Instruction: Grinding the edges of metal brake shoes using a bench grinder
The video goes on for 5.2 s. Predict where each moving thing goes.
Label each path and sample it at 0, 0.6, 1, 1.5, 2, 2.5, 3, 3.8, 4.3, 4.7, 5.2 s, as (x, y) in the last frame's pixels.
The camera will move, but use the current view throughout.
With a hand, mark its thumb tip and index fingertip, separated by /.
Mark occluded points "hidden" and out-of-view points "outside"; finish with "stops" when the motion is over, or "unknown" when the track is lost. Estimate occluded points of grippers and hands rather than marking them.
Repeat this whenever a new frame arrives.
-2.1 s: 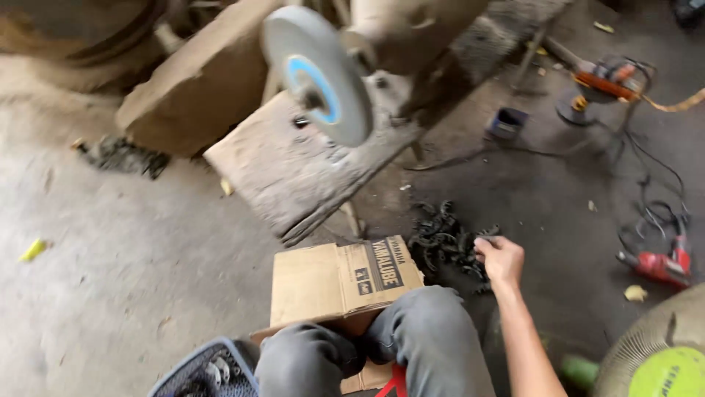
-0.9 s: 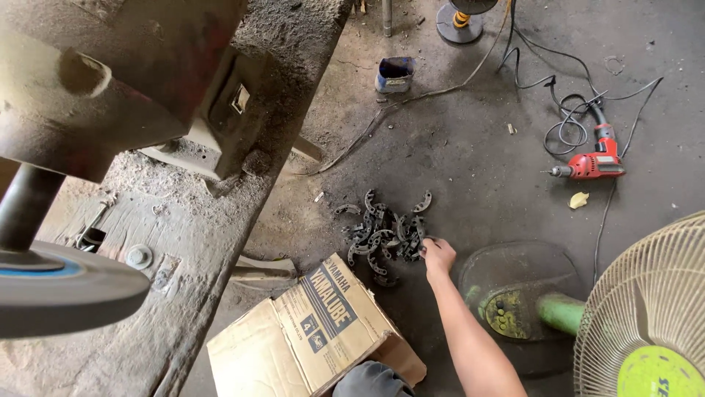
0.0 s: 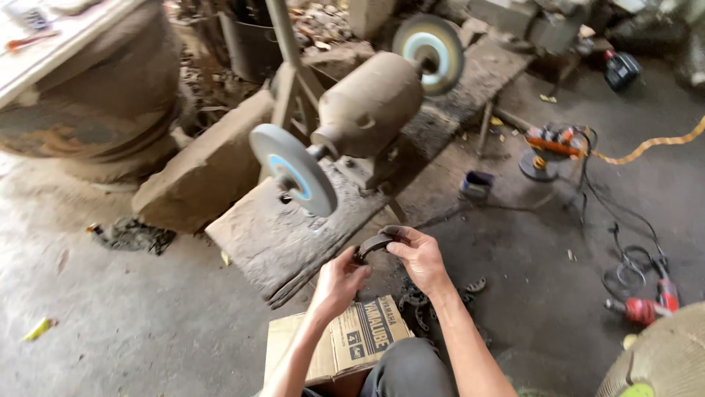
curved metal brake shoe: (376, 241) (328, 230) (320, 231) stops
left hand: (367, 271)/(360, 259) (320, 240)/(321, 237) (315, 237)/(315, 234) (314, 233)/(316, 230) (310, 234)/(313, 230) (311, 236)/(311, 234) (314, 236)/(317, 237) (313, 251)/(313, 249) (317, 244)/(318, 241) (315, 245)/(317, 240) (314, 240)/(314, 236)
right hand: (389, 248)/(389, 227) (339, 227)/(341, 226) (334, 226)/(335, 224) (334, 224)/(334, 224) (331, 225)/(331, 224) (329, 225)/(329, 224) (333, 223)/(333, 221) (330, 233)/(332, 230) (335, 227)/(338, 224) (327, 225)/(329, 223) (330, 224)/(330, 224)

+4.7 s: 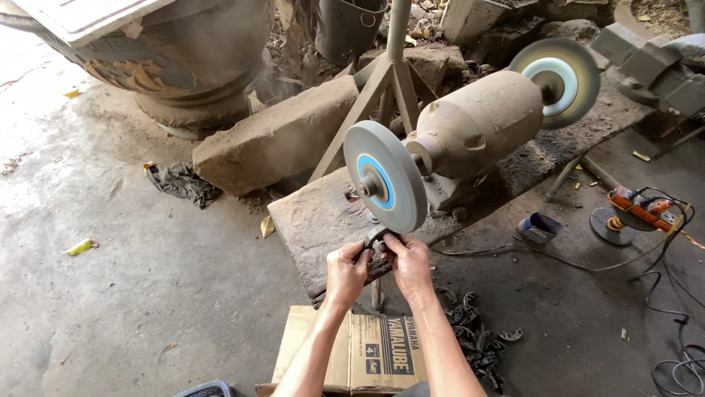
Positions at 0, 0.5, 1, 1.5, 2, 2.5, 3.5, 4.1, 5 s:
curved metal brake shoe: (376, 236) (374, 238) (359, 238) (367, 239) (366, 236) (368, 237) (363, 241) (364, 238) (381, 237)
left hand: (371, 254)/(374, 250) (372, 249)/(373, 245) (352, 256)/(353, 253) (360, 257)/(364, 256) (358, 255)/(359, 256) (363, 256)/(367, 256) (357, 255)/(358, 254) (359, 252)/(360, 250) (372, 240)/(375, 238)
right hand: (385, 234)/(387, 233) (387, 234)/(387, 233) (369, 237)/(368, 232) (378, 234)/(376, 234) (375, 234)/(373, 230) (381, 233)/(380, 233) (375, 237)/(373, 236) (379, 236)/(378, 235) (395, 234)/(396, 234)

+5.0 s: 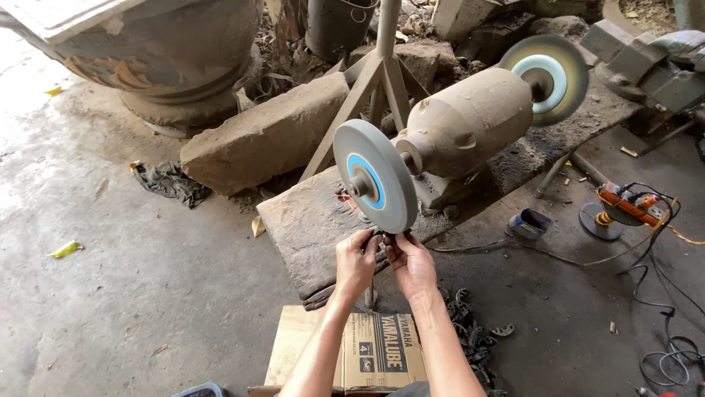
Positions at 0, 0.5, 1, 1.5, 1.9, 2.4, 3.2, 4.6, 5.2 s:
curved metal brake shoe: (384, 234) (389, 233) (384, 232) (381, 234) (382, 238) (384, 239) (377, 233) (372, 233) (364, 237)
left hand: (376, 237)/(379, 235) (384, 233)/(386, 230) (381, 237)/(381, 232) (376, 239)/(380, 238) (377, 241)/(379, 239) (376, 238)/(378, 233) (371, 239)/(373, 235) (364, 242)/(366, 237) (354, 249)/(354, 240)
right hand: (399, 231)/(400, 231) (403, 228)/(407, 226) (400, 230)/(402, 228) (397, 231)/(397, 228) (397, 232)/(399, 228) (398, 229)/(401, 228) (393, 232)/(393, 228) (385, 233)/(384, 229) (374, 239)/(374, 235)

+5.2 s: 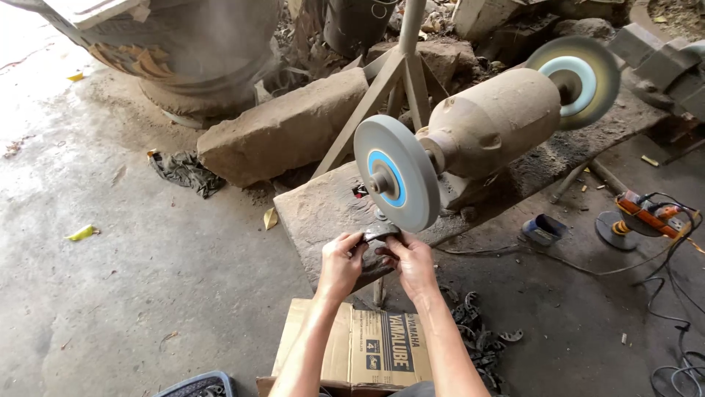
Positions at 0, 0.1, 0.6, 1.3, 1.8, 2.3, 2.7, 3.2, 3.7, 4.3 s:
curved metal brake shoe: (379, 234) (379, 235) (386, 231) (388, 235) (379, 229) (393, 228) (388, 226) (384, 231) stops
left hand: (369, 245)/(369, 236) (372, 246)/(373, 239) (381, 237)/(382, 231) (381, 246)/(384, 240) (366, 247)/(369, 240) (385, 242)/(387, 236) (378, 242)/(381, 235) (372, 250)/(377, 242) stops
right hand: (389, 237)/(388, 233) (393, 236)/(393, 233) (403, 230)/(402, 227) (403, 230)/(403, 227) (390, 229)/(389, 226) (407, 227)/(407, 225) (400, 227)/(399, 223) (394, 228)/(395, 228) stops

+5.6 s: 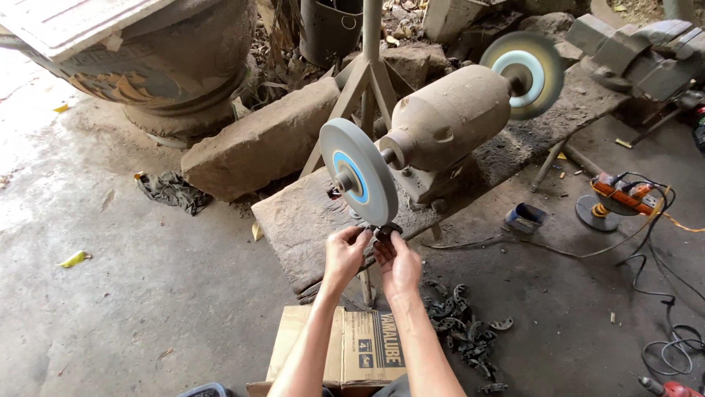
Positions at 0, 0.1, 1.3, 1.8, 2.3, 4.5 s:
curved metal brake shoe: (380, 230) (381, 231) (373, 230) (356, 233) (299, 312) outside
left hand: (366, 233)/(369, 232) (367, 232)/(369, 232) (362, 234)/(367, 228) (344, 251)/(346, 247) (308, 347)/(311, 328) outside
right hand: (395, 232)/(391, 237) (395, 232)/(391, 236) (388, 229)/(386, 229) (367, 233)/(364, 232) (304, 297)/(300, 306) unknown

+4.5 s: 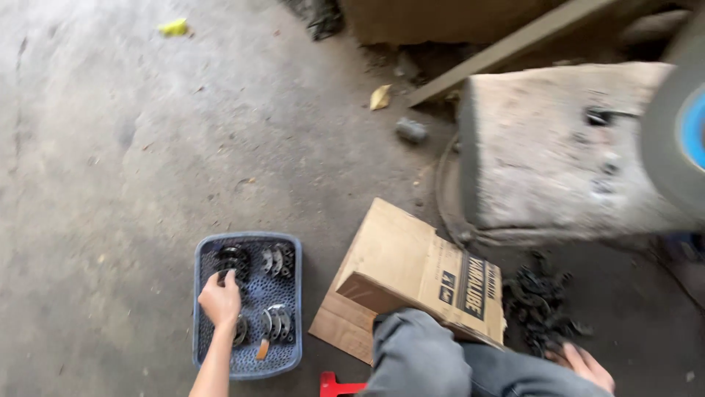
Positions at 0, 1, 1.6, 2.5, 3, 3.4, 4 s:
curved metal brake shoe: hidden outside (545, 392) outside outside outside outside
left hand: (231, 274)/(225, 278) (457, 339)/(463, 319) (430, 314)/(437, 308) (649, 314)/(642, 319) (644, 249)/(641, 253) (648, 237)/(647, 236) (655, 240)/(653, 234)

